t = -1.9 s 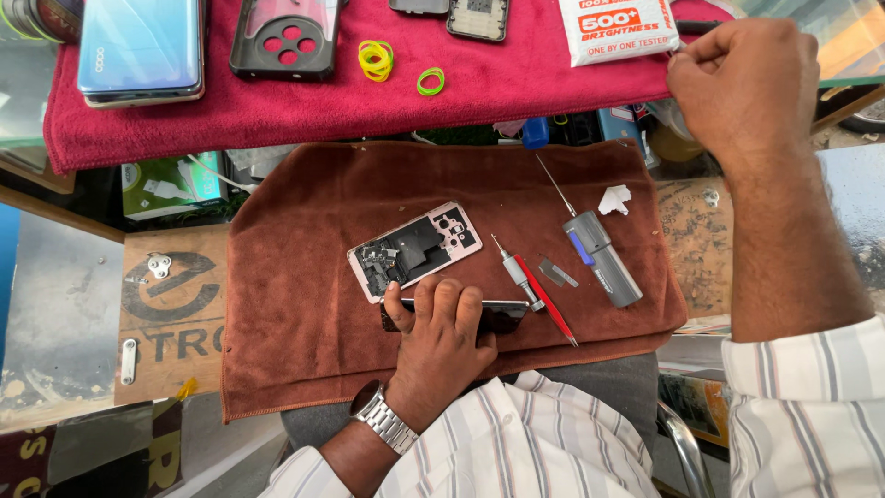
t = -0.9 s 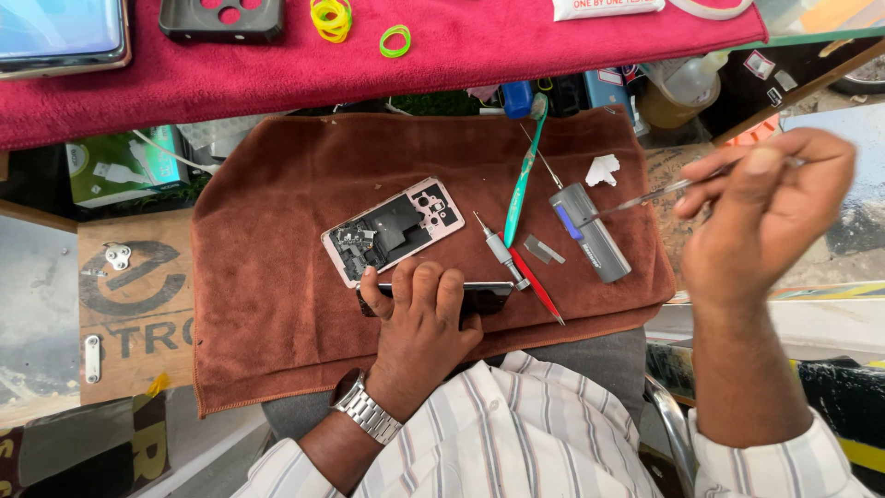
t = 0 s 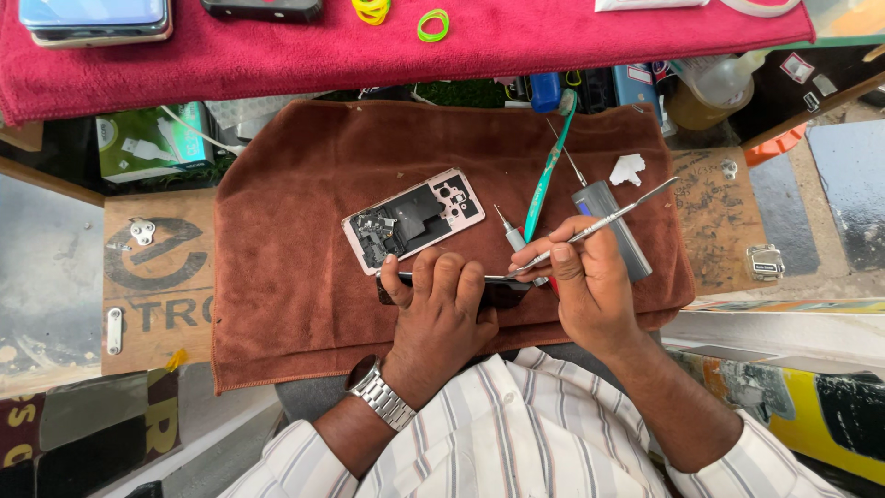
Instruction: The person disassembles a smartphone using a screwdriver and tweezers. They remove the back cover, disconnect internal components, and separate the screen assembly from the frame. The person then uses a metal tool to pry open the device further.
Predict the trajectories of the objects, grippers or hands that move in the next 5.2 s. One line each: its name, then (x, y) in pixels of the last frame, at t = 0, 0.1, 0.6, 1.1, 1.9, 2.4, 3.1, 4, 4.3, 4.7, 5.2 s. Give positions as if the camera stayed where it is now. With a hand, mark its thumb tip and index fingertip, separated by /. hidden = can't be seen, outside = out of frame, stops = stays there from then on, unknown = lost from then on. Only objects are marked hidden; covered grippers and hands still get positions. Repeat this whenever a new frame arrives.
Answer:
metal pry tool: (595, 227) (594, 228) (558, 217) (533, 197) (530, 197) (534, 198) (566, 209) (590, 276) (596, 277) (573, 272) (539, 208)
right hand: (561, 246)/(553, 237) (560, 247)/(551, 238) (524, 249)/(528, 238) (512, 235)/(513, 229) (514, 226)/(513, 225) (515, 228)/(515, 226) (533, 246)/(532, 237) (553, 285)/(553, 274) (556, 289)/(555, 278) (540, 285)/(540, 275) (525, 248)/(525, 245)

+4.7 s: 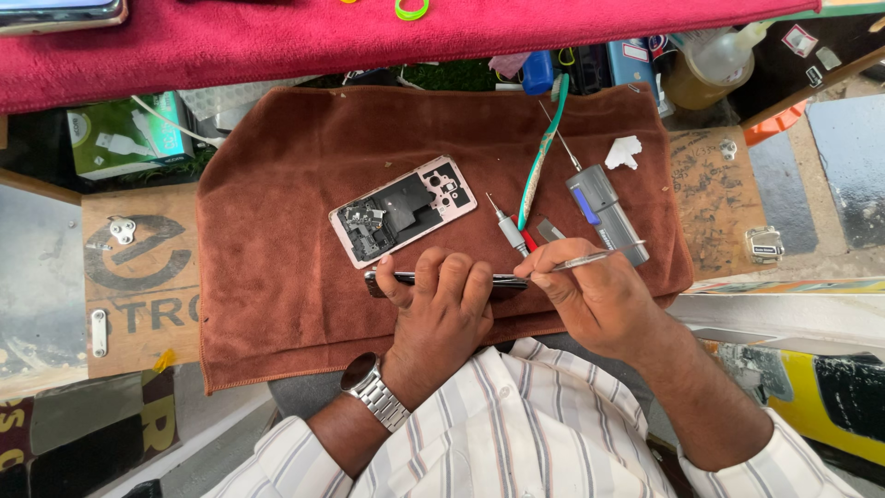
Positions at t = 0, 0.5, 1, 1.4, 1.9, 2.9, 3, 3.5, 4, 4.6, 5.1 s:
black smartphone: (447, 285) (448, 282) (452, 279) (447, 271) (447, 273) (445, 274) (447, 273) (446, 274) (484, 293) (480, 311) (482, 309)
metal pry tool: (570, 263) (535, 196) (550, 197) (568, 184) (567, 186) (622, 250) (622, 243) (639, 232) (645, 242) (651, 292) (616, 304)
left hand: (478, 286)/(483, 271) (479, 288)/(482, 268) (480, 283)/(486, 271) (491, 292)/(508, 260) (494, 286)/(508, 257) (496, 280)/(508, 264) (498, 277)/(508, 268) (501, 276)/(509, 265) (531, 333)/(475, 261) (538, 354)/(455, 275) (544, 345)/(454, 279)
right hand: (536, 276)/(537, 266) (520, 238)/(521, 235) (526, 239)/(527, 235) (541, 217)/(538, 216) (538, 218)/(535, 216) (577, 259)/(582, 249) (572, 257)/(575, 249) (594, 248)/(592, 243) (623, 253)/(616, 240) (573, 304)/(597, 275) (537, 328)/(549, 308)

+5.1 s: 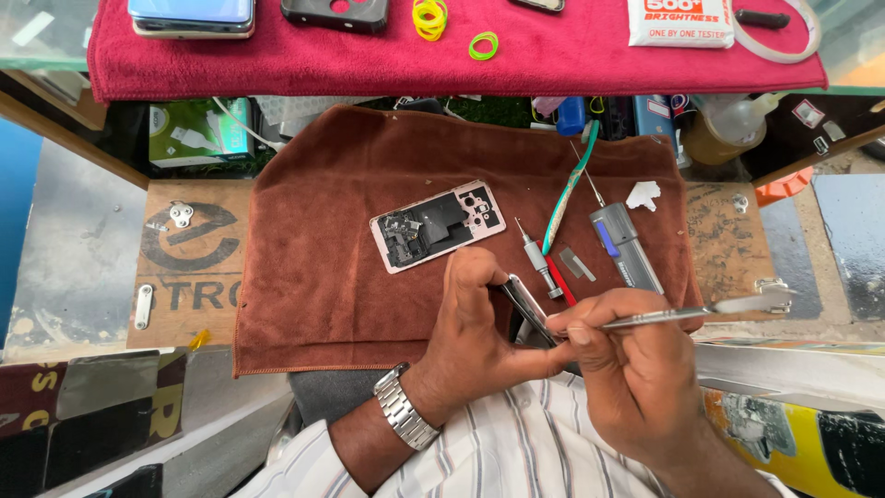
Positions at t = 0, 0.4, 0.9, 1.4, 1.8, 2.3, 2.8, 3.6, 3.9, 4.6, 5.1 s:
black smartphone: (528, 313) (543, 324) (536, 335) (536, 330) (537, 331) (539, 332) (540, 333) (516, 314) (469, 268) (502, 285) (503, 283)
metal pry tool: (657, 317) (680, 322) (645, 349) (681, 427) (689, 427) (662, 440) (709, 328) (719, 422) (670, 383) (605, 366) (602, 361)
left hand: (582, 353)/(507, 281) (571, 365)/(543, 312) (554, 353)/(532, 322) (565, 343)/(528, 321) (566, 341)/(528, 321) (559, 346)/(527, 323) (551, 358)/(526, 323) (514, 312)/(495, 309) (439, 225)/(430, 231) (492, 243)/(478, 253) (489, 242)/(474, 249)
right hand: (580, 333)/(592, 316) (595, 340)/(603, 320) (587, 351)/(602, 333) (612, 394)/(639, 380) (618, 393)/(652, 380) (599, 391)/(621, 394) (621, 339)/(636, 324) (628, 391)/(661, 378) (600, 355)/(631, 345) (564, 338)/(586, 345) (563, 331)/(582, 337)

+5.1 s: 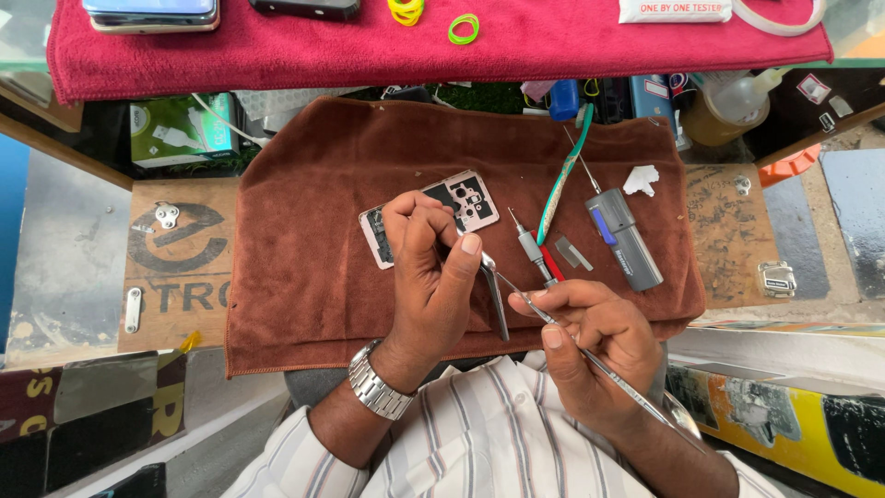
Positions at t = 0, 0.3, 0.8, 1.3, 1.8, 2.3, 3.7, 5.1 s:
black smartphone: (488, 281) (493, 282) (499, 286) (505, 301) (499, 302) (506, 305) (523, 312) (536, 318)
metal pry tool: (592, 358) (587, 369) (596, 378) (631, 389) (607, 390) (619, 392) (554, 337) (553, 335)
left hand: (472, 240)/(458, 247) (478, 242)/(463, 246) (487, 265)/(474, 265) (506, 294)/(480, 293) (497, 288)/(470, 287) (502, 296)/(474, 300) (522, 306)/(506, 303) (531, 313)/(515, 310)
right hand: (552, 329)/(571, 334) (540, 335)/(568, 345) (551, 343)/(577, 354) (569, 356)/(596, 373) (562, 349)/(577, 344) (553, 350)/(578, 359) (563, 351)/(570, 343) (566, 341)/(568, 352)

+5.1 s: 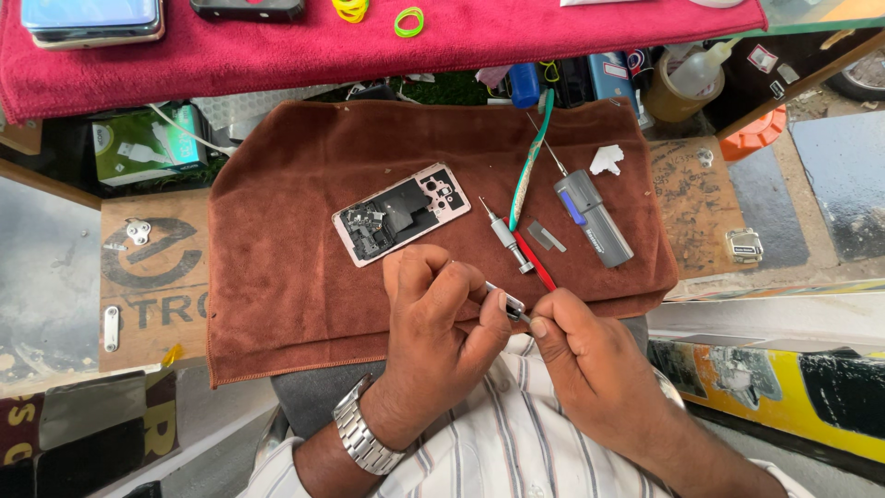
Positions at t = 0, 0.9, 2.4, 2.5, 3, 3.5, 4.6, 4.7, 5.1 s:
black smartphone: (503, 302) (509, 302) (500, 303) (499, 303) (498, 301) (494, 298) (482, 290) (483, 290) (489, 296)
metal pry tool: (526, 318) (528, 324) (515, 324) (516, 321) (520, 321) (515, 329) (545, 363) (534, 360) (562, 378)
left hand: (499, 298)/(483, 296) (506, 298)/(483, 302) (494, 289)/(471, 296) (493, 286)/(472, 294) (494, 287)/(474, 294) (493, 292)/(477, 294) (489, 292)/(472, 286) stops
right hand: (538, 322)/(542, 333) (538, 325)/(540, 331) (528, 330)/(523, 333) (529, 328)/(527, 324) (528, 336)/(533, 322) (527, 330)/(522, 351) (516, 341)/(514, 305) (516, 333)/(507, 303) (516, 329)/(523, 322)

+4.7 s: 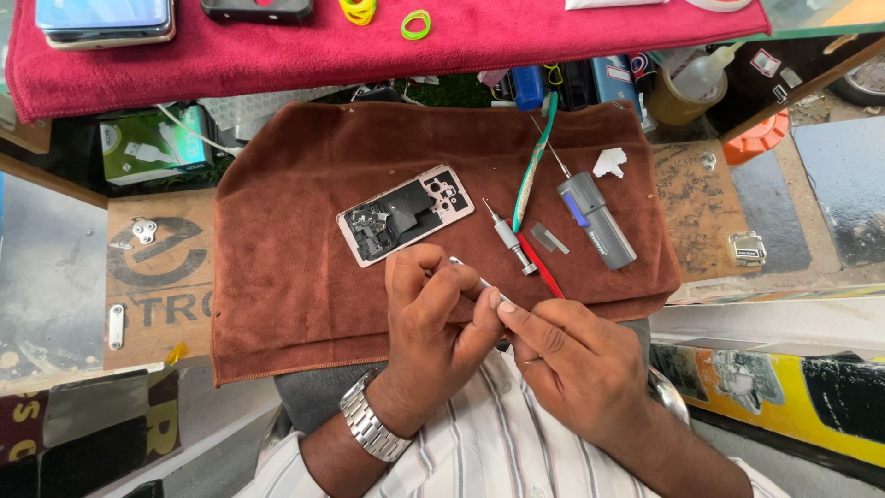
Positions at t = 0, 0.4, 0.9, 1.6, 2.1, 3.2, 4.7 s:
black smartphone: (487, 290) (492, 296) (459, 282) (455, 283) (456, 285) (524, 344) (518, 325)
metal pry tool: (536, 360) (564, 378) (578, 334) (591, 157) (567, 314) (559, 315) (555, 292)
left hand: (494, 292)/(478, 286) (490, 288)/(475, 283) (437, 254)/(429, 260) (436, 257)/(423, 265) (439, 259)/(426, 267) (549, 395)/(511, 300) (504, 354)/(480, 332)
right hand: (518, 334)/(510, 304) (518, 330)/(525, 323) (529, 315)/(533, 308) (605, 19)/outside (566, 284)/(544, 303) (544, 324)/(517, 296) (563, 310)/(539, 278)

